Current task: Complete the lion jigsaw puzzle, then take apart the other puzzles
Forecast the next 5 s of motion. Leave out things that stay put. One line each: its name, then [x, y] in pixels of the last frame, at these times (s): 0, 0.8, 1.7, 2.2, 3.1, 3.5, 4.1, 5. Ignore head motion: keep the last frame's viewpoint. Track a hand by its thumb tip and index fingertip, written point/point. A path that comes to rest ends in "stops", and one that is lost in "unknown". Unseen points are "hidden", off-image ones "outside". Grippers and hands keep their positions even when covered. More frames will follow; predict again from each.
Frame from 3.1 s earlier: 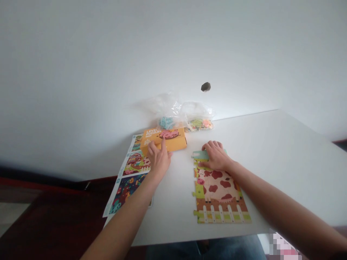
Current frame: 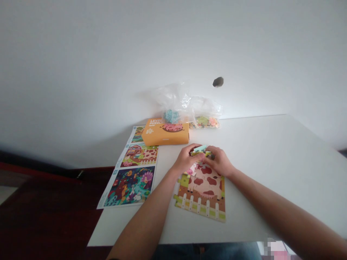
cow jigsaw puzzle: [202, 185] [201, 186] [201, 186] [201, 192] [201, 192] [199, 190] [201, 184] [200, 183]
stack of cow puzzle pieces: [199, 151] [192, 146] [197, 150] [203, 177] [204, 181] [201, 166] [202, 158] [186, 148]
left hand: [204, 153]/[204, 148] [192, 142]/[191, 140] [203, 148]/[202, 147] [212, 178]/[219, 174] [211, 184]/[217, 182] [210, 166]/[213, 163] [206, 151]/[207, 149] [188, 144]/[185, 137]
right hand: [200, 157]/[206, 158] [201, 161]/[201, 144] [207, 150]/[209, 143] [207, 163]/[217, 150] [213, 164]/[211, 161] [223, 138]/[227, 139] [210, 150]/[211, 147] [201, 181]/[201, 153]

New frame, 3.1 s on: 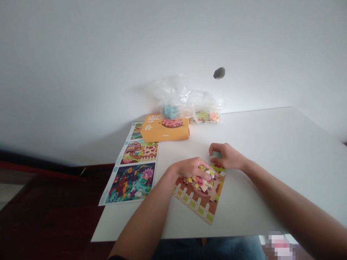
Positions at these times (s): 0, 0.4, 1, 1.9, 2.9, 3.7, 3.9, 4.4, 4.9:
cow jigsaw puzzle: [202, 188] [200, 186] [202, 180] [201, 179] [217, 160] [214, 163] [217, 168] [207, 157] [207, 158]
stack of cow puzzle pieces: [205, 177] [202, 162] [203, 154] [186, 144] [205, 162] [201, 157] [206, 159] [190, 145] [190, 144]
left hand: [212, 180]/[218, 178] [211, 162]/[214, 158] [206, 146]/[208, 145] [188, 140]/[185, 133] [210, 163]/[214, 152] [205, 150]/[205, 143] [211, 153]/[212, 147] [194, 141]/[191, 137] [195, 143]/[192, 136]
right hand: [214, 159]/[212, 156] [225, 132]/[229, 134] [211, 146]/[212, 143] [202, 177]/[202, 149] [216, 142]/[218, 140] [216, 144]/[211, 143] [214, 145]/[207, 143] [206, 165]/[212, 150] [209, 159]/[214, 152]

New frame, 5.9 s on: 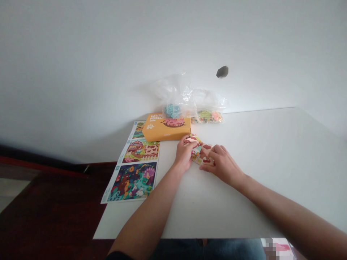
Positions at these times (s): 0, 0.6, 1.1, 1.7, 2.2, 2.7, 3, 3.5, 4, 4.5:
cow jigsaw puzzle: [203, 155] [206, 160] [205, 163] [205, 163] [204, 167] [204, 167] [203, 167] [206, 162] [206, 171] [206, 168]
stack of cow puzzle pieces: [193, 144] [193, 145] [194, 145] [191, 141] [192, 146] [204, 151] [188, 141] [188, 141] [203, 153] [190, 142]
left hand: [199, 143]/[194, 136] [198, 142]/[193, 137] [200, 142]/[195, 136] [199, 141]/[193, 133] [194, 140]/[188, 134] [211, 151]/[208, 138] [191, 137]/[187, 129] [194, 138]/[186, 129] [211, 153]/[210, 140] [195, 139]/[188, 130]
right hand: [203, 166]/[207, 160] [204, 165]/[214, 157] [205, 152]/[213, 152] [208, 153]/[205, 143] [216, 145]/[214, 141] [212, 144]/[215, 143] [202, 183]/[197, 150] [203, 172]/[199, 149] [212, 148]/[212, 146] [205, 171]/[211, 164]

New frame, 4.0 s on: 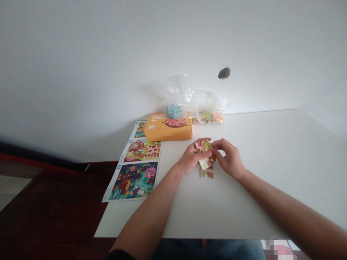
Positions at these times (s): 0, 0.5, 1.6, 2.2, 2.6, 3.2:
cow jigsaw puzzle: [207, 171] [207, 168] [212, 163] hidden hidden hidden
stack of cow puzzle pieces: [204, 153] [191, 142] [194, 144] [211, 146] [214, 147] [170, 50]
left hand: [212, 154]/[211, 140] [196, 139]/[190, 130] [200, 141]/[195, 135] [215, 145]/[213, 136] [213, 144]/[212, 135] [213, 149]/[212, 140]
right hand: [213, 149]/[213, 147] [205, 172]/[212, 165] [210, 168]/[214, 157] [209, 155]/[211, 136] [211, 156]/[213, 140] [173, 62]/[173, 41]

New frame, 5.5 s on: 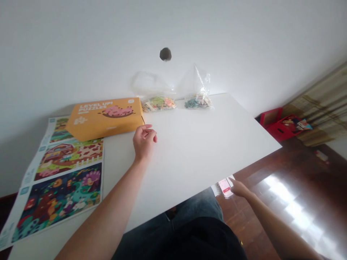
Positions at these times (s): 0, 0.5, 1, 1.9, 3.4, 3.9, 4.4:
orange puzzle box: [107, 118] [107, 118] [107, 118] [107, 118] [126, 122] [125, 126] [123, 122]
left hand: [155, 133]/[152, 128] [155, 133]/[151, 128] [155, 133]/[151, 128] [138, 131]/[136, 128] [85, 131]/[95, 133] [86, 133]/[87, 128] [97, 129]/[95, 121]
right hand: [234, 188]/[227, 181] [220, 190]/[220, 182] unknown

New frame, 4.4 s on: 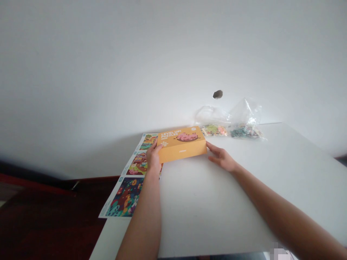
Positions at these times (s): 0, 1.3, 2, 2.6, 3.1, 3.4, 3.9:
clear bag of blue puzzle pieces: [245, 121] [245, 121] [245, 121] [245, 121] [245, 121] [245, 121] [274, 120]
clear bag of green and orange puzzle pieces: [213, 123] [213, 123] [213, 123] [213, 123] [213, 123] [223, 122] [235, 123]
orange puzzle box: [182, 143] [202, 159] [201, 158] [202, 159] [199, 158] [197, 158] [196, 157]
left hand: [164, 145]/[163, 139] [178, 149]/[178, 147] [178, 146]/[179, 148] [178, 146]/[178, 148] [176, 145]/[177, 146] stops
right hand: [208, 157]/[204, 142] [222, 145]/[221, 144] [220, 144]/[219, 147] [220, 144]/[219, 147] [226, 139]/[223, 137] [219, 139]/[219, 129] [242, 136]/[242, 127]

